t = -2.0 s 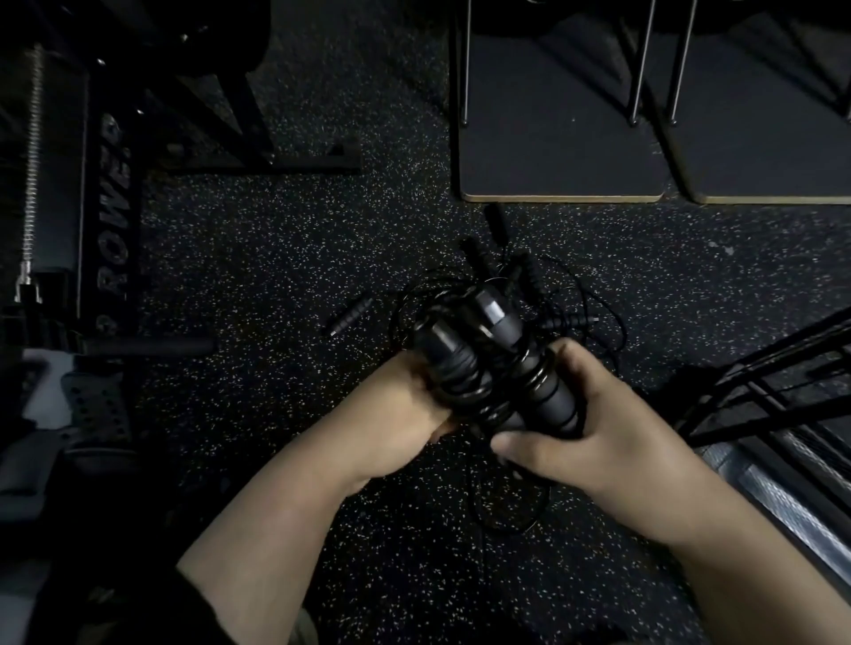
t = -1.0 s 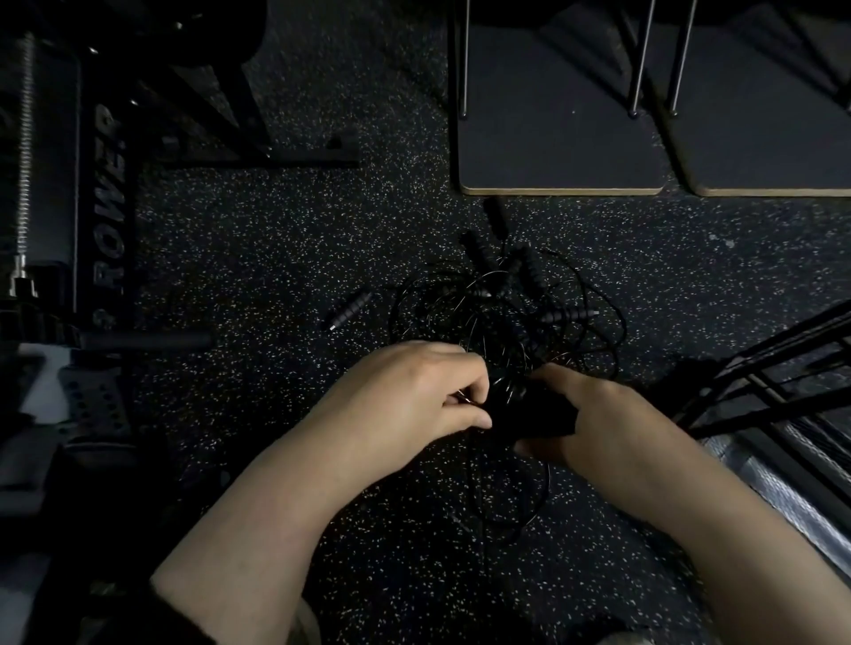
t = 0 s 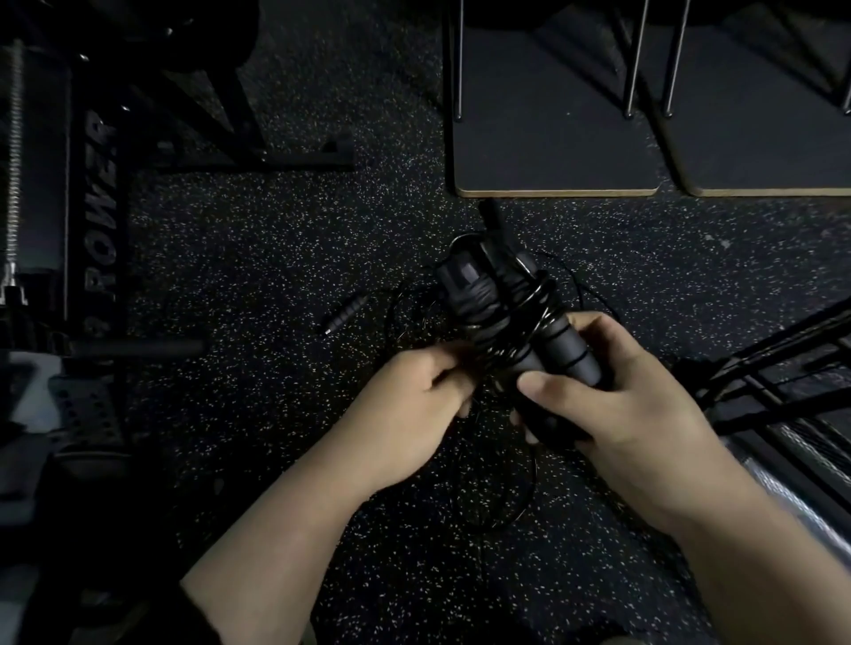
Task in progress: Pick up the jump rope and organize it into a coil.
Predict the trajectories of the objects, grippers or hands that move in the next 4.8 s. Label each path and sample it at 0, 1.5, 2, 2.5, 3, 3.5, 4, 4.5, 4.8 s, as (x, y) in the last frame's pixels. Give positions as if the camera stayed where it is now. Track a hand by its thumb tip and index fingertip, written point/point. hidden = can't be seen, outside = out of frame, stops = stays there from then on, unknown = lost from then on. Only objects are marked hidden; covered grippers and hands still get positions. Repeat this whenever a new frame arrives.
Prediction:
black jump rope with foam handles: (516, 326) (476, 446) (516, 322) (505, 347) (517, 334) (513, 384) (450, 494) (515, 342) (519, 338)
left hand: (469, 372)/(477, 401) (479, 380)/(476, 391) (457, 371)/(473, 391) (492, 348)/(489, 363) (462, 346)/(470, 392) (482, 407)/(489, 396) (483, 388)/(463, 400) (454, 351)/(473, 374) (466, 371)/(476, 379)
right hand: (522, 390)/(536, 345) (524, 494)/(511, 432) (540, 388)/(550, 341) (526, 359)/(507, 334) (539, 348)/(522, 323) (491, 414)/(515, 325) (468, 558)/(424, 412) (493, 405)/(529, 298) (503, 387)/(536, 296)

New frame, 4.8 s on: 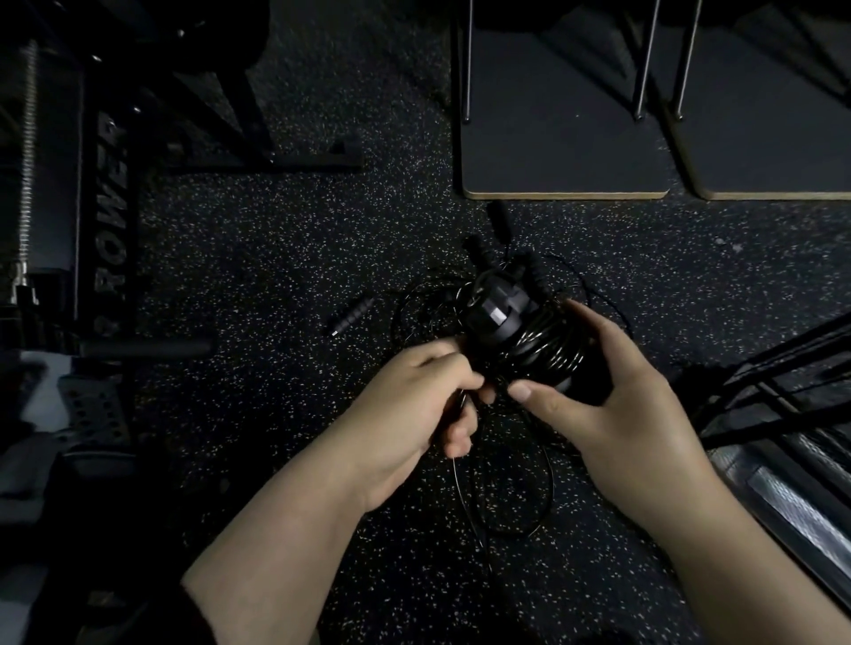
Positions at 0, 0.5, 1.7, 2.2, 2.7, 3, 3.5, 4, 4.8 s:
black jump rope with foam handles: (535, 343) (515, 372) (518, 353) (507, 371) (522, 390) (533, 371) (526, 377) (547, 367) (555, 366)
left hand: (479, 377)/(490, 384) (505, 350)/(515, 373) (502, 347)/(503, 387) (482, 356)/(463, 366) (498, 373)/(514, 359) (487, 380)/(505, 377) (476, 334)/(495, 374) (493, 372)/(508, 317) (491, 341)/(499, 350)
right hand: (519, 394)/(552, 301) (529, 397)/(518, 344) (536, 372)/(530, 317) (488, 424)/(527, 296) (502, 378)/(505, 353) (517, 379)/(513, 353) (480, 405)/(518, 342) (512, 389)/(539, 340) (521, 360)/(535, 322)

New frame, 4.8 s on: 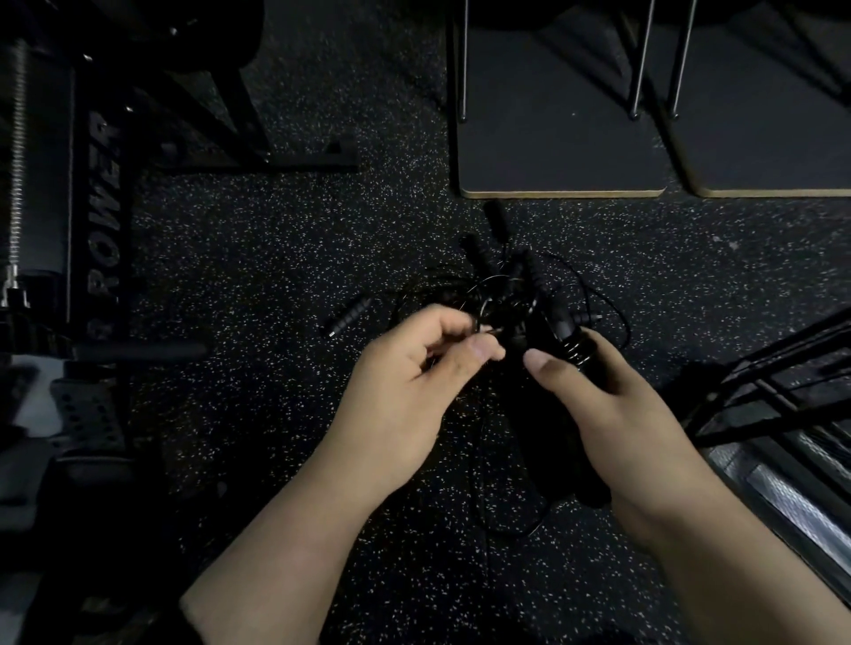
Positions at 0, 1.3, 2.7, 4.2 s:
black jump rope with foam handles: (556, 366) (546, 361) (533, 374) (481, 423)
left hand: (491, 341)/(499, 350) (482, 356)/(481, 311) (502, 369)/(517, 313) (447, 320)/(477, 331)
right hand: (521, 360)/(535, 321) (529, 373)/(527, 316) (500, 414)/(518, 316) (448, 485)/(464, 408)

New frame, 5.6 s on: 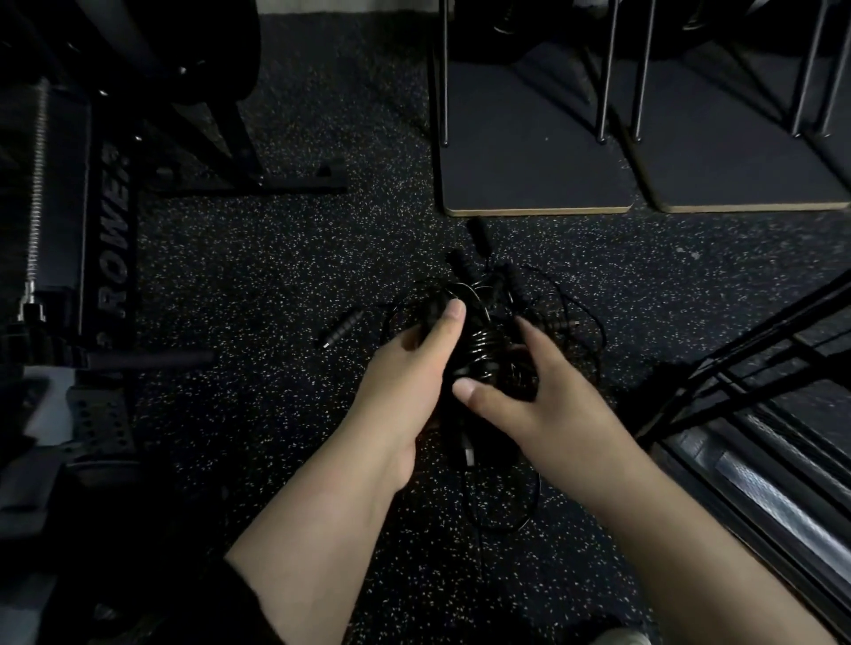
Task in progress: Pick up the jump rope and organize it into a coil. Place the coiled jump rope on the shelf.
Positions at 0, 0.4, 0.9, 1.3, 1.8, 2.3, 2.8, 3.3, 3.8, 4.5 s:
black jump rope with foam handles: (476, 356) (565, 360) outside outside outside outside outside hidden hidden hidden
black jump rope with foam handles: (387, 326) (387, 326) (387, 326) (387, 326) (387, 326) (387, 326) (387, 326) (387, 326) (387, 326) (402, 369)
left hand: (464, 294)/(477, 327) (607, 303)/(583, 313) outside outside outside outside (663, 240)/(674, 277) (353, 354)/(369, 360) (384, 393)/(388, 391) (409, 388)/(404, 378)
right hand: (457, 383)/(514, 304) (570, 419)/(624, 337) outside unknown

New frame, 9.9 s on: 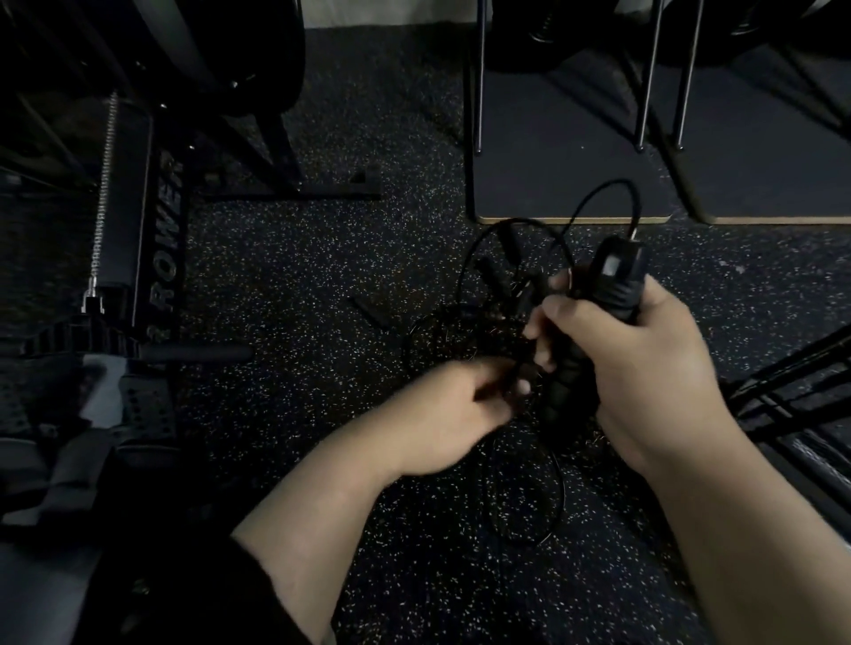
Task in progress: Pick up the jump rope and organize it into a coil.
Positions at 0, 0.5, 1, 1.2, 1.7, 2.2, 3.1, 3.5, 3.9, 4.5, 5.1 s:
black jump rope with foam handles: (578, 332) (586, 333) (557, 321) (580, 320) (608, 325) (576, 343) (530, 339) (573, 331) (521, 342) (567, 329) (533, 341)
left hand: (518, 400)/(542, 385) (486, 354)/(507, 361) (453, 269)/(478, 253) (445, 300)/(486, 281) (492, 369)/(503, 369) (416, 351)/(438, 358) (470, 295)/(473, 274) (471, 386)/(487, 389) (448, 275)/(482, 274) (495, 394)/(508, 397) (453, 263)/(482, 256)
right hand: (548, 305)/(556, 292) (546, 306)/(550, 285) (533, 323)/(540, 309) (554, 297)/(562, 282) (581, 282)/(586, 270) (561, 352)/(576, 342) (481, 352)/(488, 324) (542, 290)/(566, 273) (478, 356)/(486, 328) (536, 287)/(558, 267) (498, 347)/(506, 332)

